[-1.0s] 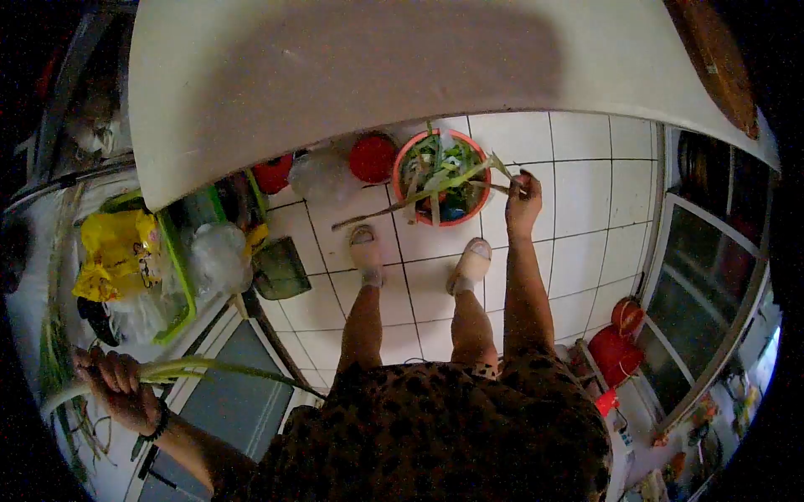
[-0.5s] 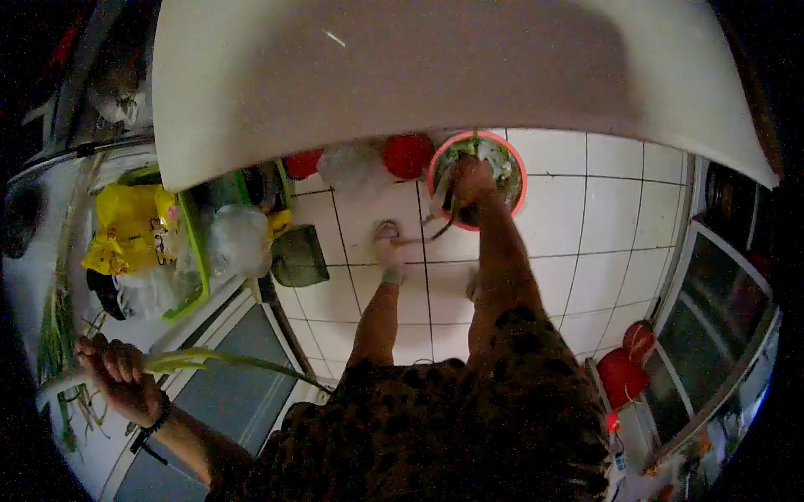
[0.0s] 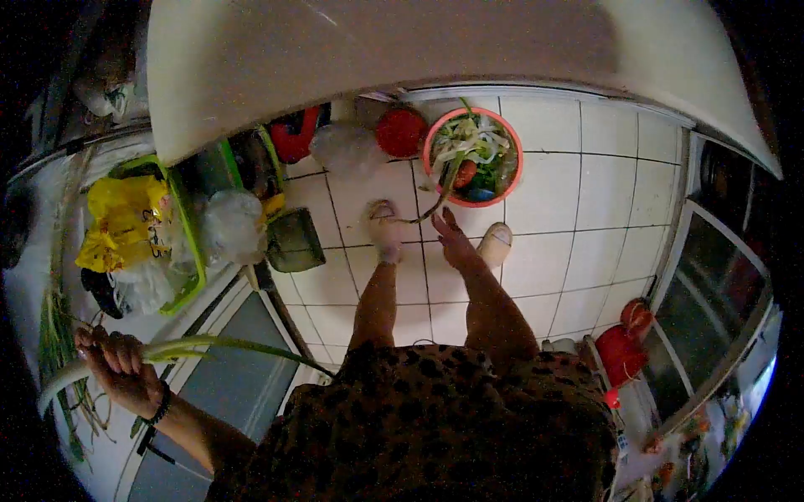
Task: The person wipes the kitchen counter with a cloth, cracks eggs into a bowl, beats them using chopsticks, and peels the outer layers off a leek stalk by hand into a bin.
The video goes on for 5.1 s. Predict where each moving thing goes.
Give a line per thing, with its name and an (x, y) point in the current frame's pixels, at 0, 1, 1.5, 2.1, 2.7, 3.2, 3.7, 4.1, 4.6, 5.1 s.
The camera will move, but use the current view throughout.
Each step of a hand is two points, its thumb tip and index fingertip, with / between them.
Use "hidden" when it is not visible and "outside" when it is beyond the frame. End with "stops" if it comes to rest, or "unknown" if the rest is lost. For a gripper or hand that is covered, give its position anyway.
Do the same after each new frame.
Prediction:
wilted outer leek leaf: (448, 184) (467, 143) hidden hidden hidden hidden hidden hidden hidden hidden
left hand: (86, 349)/(89, 337) (79, 365)/(75, 342) unknown
right hand: (436, 224)/(438, 208) (458, 152)/(459, 137) (588, 372)/(587, 368) (713, 438)/(711, 433) (724, 421)/(723, 419) (724, 339)/(723, 340) (739, 381)/(739, 376) unknown

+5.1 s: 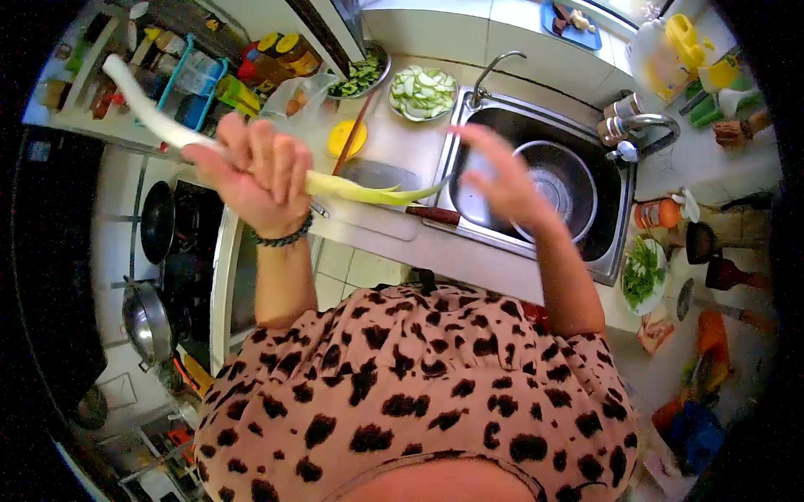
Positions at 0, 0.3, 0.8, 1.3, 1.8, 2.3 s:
long leek stalk: (276, 176) (282, 170) (245, 204) (297, 241) (319, 239) (320, 236)
pair of brown chopsticks: (352, 133) (352, 133) (352, 133) (352, 133) (350, 141) (381, 145)
left hand: (180, 154)/(237, 162) (201, 128)/(219, 155) (188, 179)/(206, 204) (248, 234)/(240, 231) (303, 245)/(300, 250) (302, 242)/(301, 248)
right hand: (472, 175)/(462, 138) (422, 195)/(425, 187) (433, 175)/(423, 142) (358, 232)/(356, 224) (344, 145)/(337, 139) (372, 159)/(366, 153)

